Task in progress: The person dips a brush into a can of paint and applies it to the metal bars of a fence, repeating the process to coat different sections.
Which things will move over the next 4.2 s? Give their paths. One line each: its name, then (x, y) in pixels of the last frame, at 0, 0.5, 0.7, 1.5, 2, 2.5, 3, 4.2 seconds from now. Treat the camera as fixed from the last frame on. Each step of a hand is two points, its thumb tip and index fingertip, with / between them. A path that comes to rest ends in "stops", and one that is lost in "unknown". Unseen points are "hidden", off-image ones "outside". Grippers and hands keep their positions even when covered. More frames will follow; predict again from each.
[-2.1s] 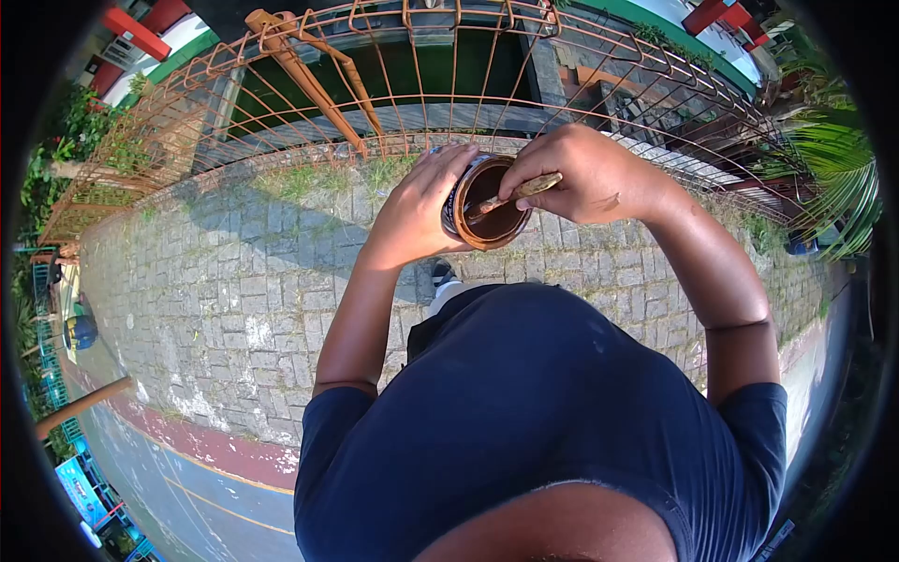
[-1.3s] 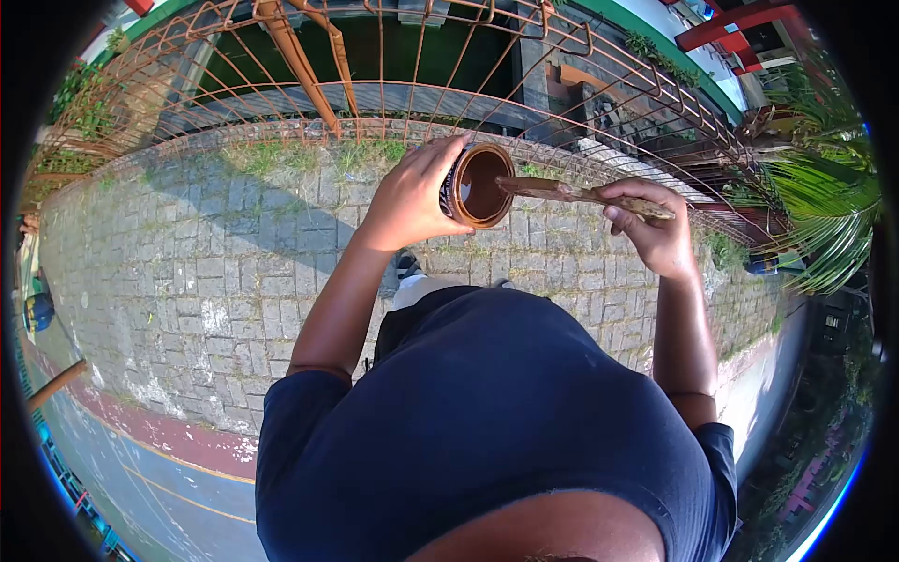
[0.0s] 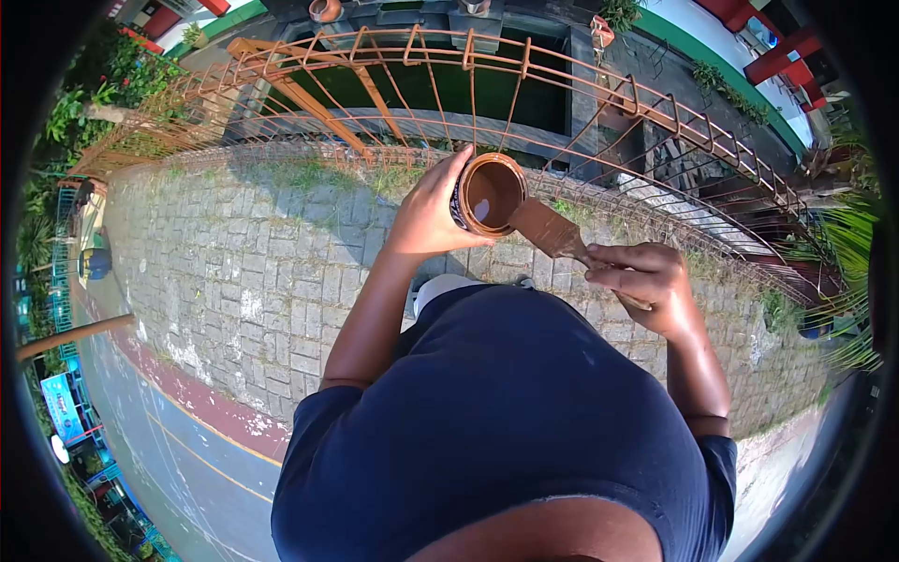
open can of brown paint: (489, 195) (477, 179) (420, 148) (380, 141) (428, 174) (425, 178) (430, 192) (431, 190)
wooden-handled paintbrush: (579, 253) (613, 223) (587, 204) (542, 182) (554, 191) (516, 204) (503, 210) (510, 194)
left hand: (493, 241)/(469, 145) (474, 223)/(458, 136) (413, 188)/(409, 105) (373, 183)/(375, 104) (429, 213)/(412, 131) (414, 205)/(423, 140) (419, 214)/(430, 157) (427, 204)/(428, 154)
right hand: (605, 284)/(596, 278) (631, 241)/(630, 234) (597, 225)/(601, 220) (550, 202)/(552, 199) (561, 205)/(560, 201) (518, 217)/(519, 215) (506, 219)/(506, 218) (510, 198)/(511, 199)

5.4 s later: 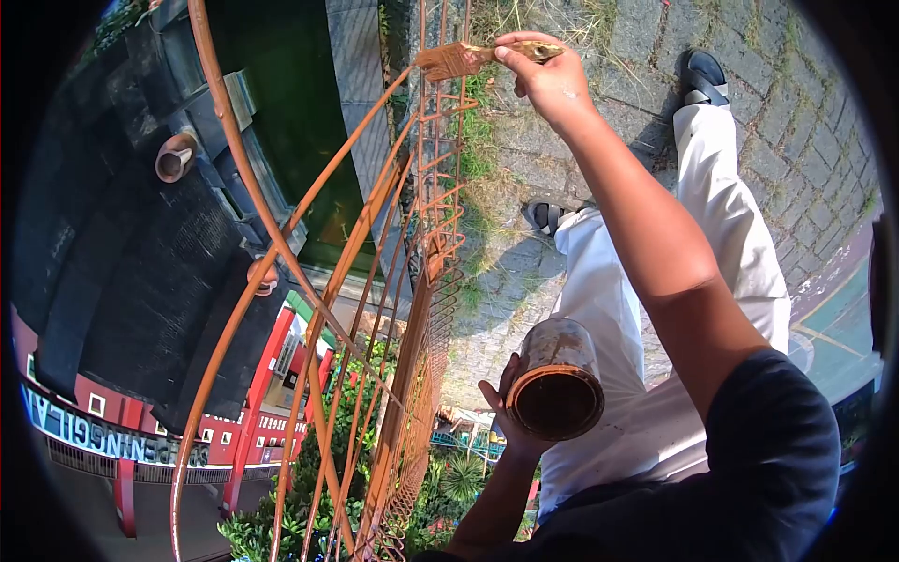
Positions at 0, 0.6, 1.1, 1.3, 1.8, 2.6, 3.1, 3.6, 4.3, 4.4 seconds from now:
open can of brown paint: (556, 382) (557, 326) (562, 318) (563, 318) (568, 317) (574, 325) (574, 321) (578, 317) stops
wooden-handled paintbrush: (485, 56) (456, 35) (462, 31) (467, 33) (463, 30) (466, 35) (492, 41) outside (459, 4) (459, 18)
left hand: (578, 413)/(477, 381) (596, 361)/(499, 324) (600, 349)/(522, 305) (603, 346)/(532, 301) (607, 346)/(543, 301) (587, 334)/(554, 308) (601, 342)/(555, 306) (607, 333)/(557, 301) (609, 333)/(550, 296) (608, 334)/(550, 298)
right hand: (495, 52)/(494, 47) (472, 16)/(468, 21) (466, 24)/(467, 20) (482, 20)/(476, 22) (467, 29)/(464, 22) (477, 36)/(471, 27) (499, 29)/(487, 23) outside outside (466, 2)/outside

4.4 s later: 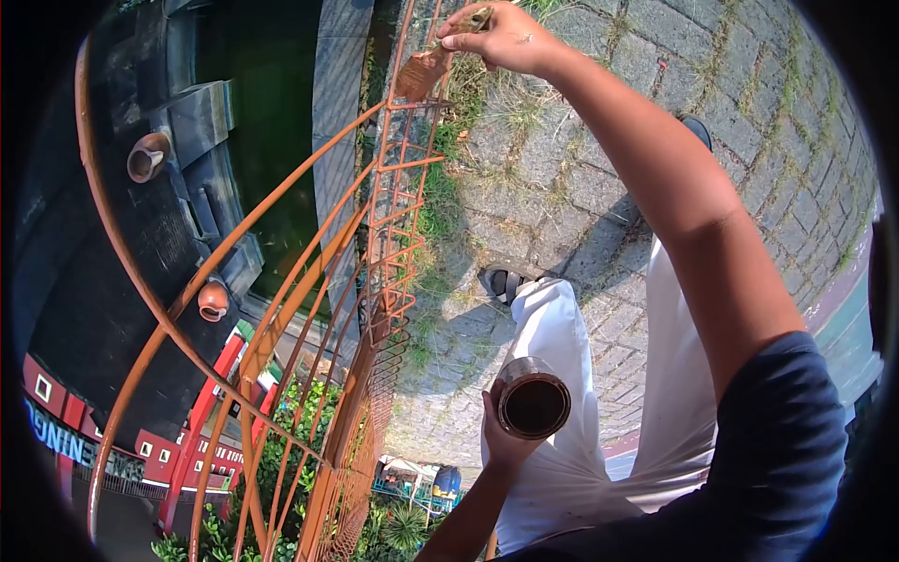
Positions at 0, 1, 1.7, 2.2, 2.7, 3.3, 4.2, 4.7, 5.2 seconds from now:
open can of brown paint: (531, 399) (525, 399) (523, 399) (522, 399) (527, 396) (539, 391) (543, 382) (538, 379) (535, 379)
wooden-handled paintbrush: (441, 53) (509, 120) (514, 131) (526, 124) (505, 87) outside outside outside outside
left hand: (564, 422)/(501, 379) (555, 422)/(481, 381) (550, 422)/(476, 385) (550, 424)/(475, 386) (552, 421)/(486, 380) (569, 419)/(499, 365) (573, 413)/(500, 357) (570, 410)/(496, 351) (566, 411)/(489, 355)
right hand: (451, 34)/(450, 30) (501, 120)/(504, 114) (521, 137)/(521, 130) (534, 125)/(535, 119) (524, 81)/(521, 81) (474, 19)/(462, 3) outside outside outside

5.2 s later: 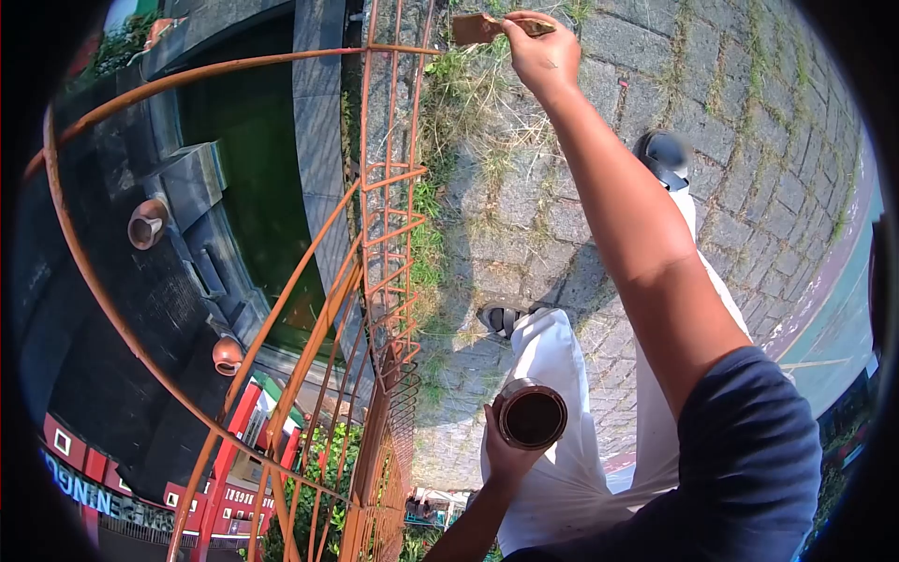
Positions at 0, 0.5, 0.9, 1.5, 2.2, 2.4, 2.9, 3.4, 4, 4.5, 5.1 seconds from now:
open can of brown paint: (530, 414) (533, 413) (537, 412) (539, 411) (535, 416) (543, 450) hidden hidden hidden hidden hidden
wooden-handled paintbrush: (499, 28) (449, 19) outside outside outside (744, 91) hidden hidden hidden hidden hidden
left hand: (562, 439)/(486, 398) (564, 437)/(493, 398) (566, 437)/(493, 398) (567, 436)/(491, 398) (573, 442)/(494, 396) (568, 470)/(492, 449) unknown
right hand: (499, 25)/(503, 22) (460, 15)/(455, 11) outside outside outside (748, 104)/(751, 97) unknown

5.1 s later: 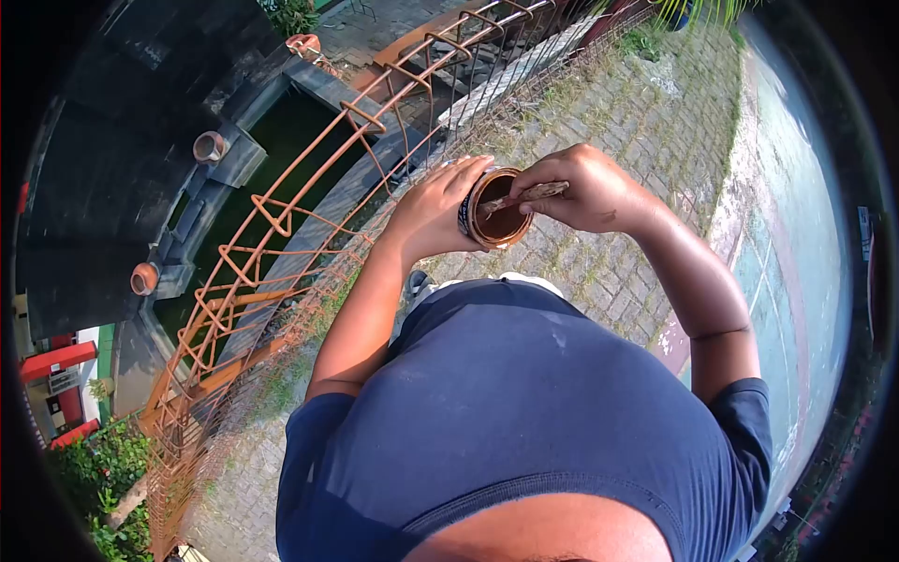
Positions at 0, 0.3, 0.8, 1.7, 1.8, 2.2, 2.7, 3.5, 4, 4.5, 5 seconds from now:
open can of brown paint: (496, 208) (475, 197) (493, 184) (563, 130) (551, 133) (488, 158) (463, 197) (408, 252) (420, 251) stops
wooden-handled paintbrush: (517, 198) (487, 192) (543, 172) (614, 122) (608, 125) (594, 157) (545, 167) (476, 121) (467, 120) (462, 134) (459, 138)
left hand: (487, 241)/(490, 158) (463, 230)/(472, 149) (484, 214)/(487, 140) (566, 155)/(556, 98) (555, 159)/(546, 102) (495, 190)/(462, 126) (489, 223)/(432, 176) (429, 275)/(380, 229) (440, 272)/(394, 230) (432, 276)/(398, 225) (436, 279)/(407, 229)
right hand: (529, 211)/(520, 194) (501, 199)/(493, 186) (561, 175)/(562, 166) (626, 108)/(628, 117) (621, 111)/(625, 123) (619, 153)/(615, 161) (563, 167)/(554, 167) (480, 121)/(480, 120) (475, 124)/(473, 124) (467, 138)/(465, 136) (466, 143)/(464, 141)

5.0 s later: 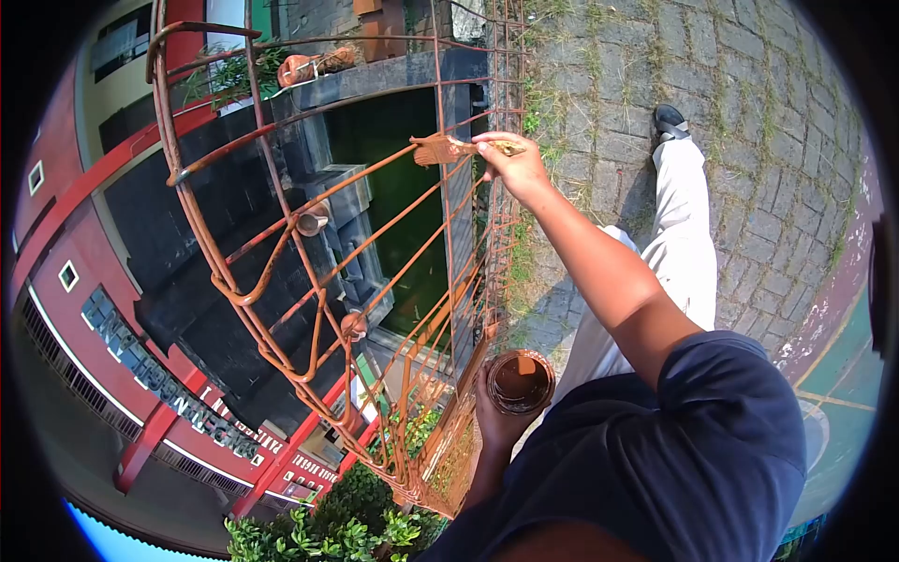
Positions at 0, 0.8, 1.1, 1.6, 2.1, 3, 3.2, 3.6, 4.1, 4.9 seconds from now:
open can of brown paint: (520, 384) (542, 305) (539, 297) (552, 280) (564, 260) (588, 255) (588, 255) (590, 259) stops
wooden-handled paintbrush: (464, 149) (506, 112) (496, 121) (502, 119) (509, 113) (508, 121) (517, 133) (499, 148) (503, 135) (506, 128)
left hand: (545, 398)/(484, 363) (571, 327)/(509, 294) (569, 321)/(507, 287) (579, 304)/(519, 269) (588, 276)/(544, 251) (599, 268)/(571, 247) (600, 272)/(568, 243) (601, 276)/(572, 250) stops
right hand: (479, 146)/(475, 142) (517, 113)/(514, 109) (513, 116)/(507, 114) (516, 116)/(513, 116) (523, 109)/(519, 108) (514, 121)/(512, 120) (522, 128)/(520, 128) (507, 149)/(503, 145) (503, 137)/(503, 134) (508, 130)/(508, 126)

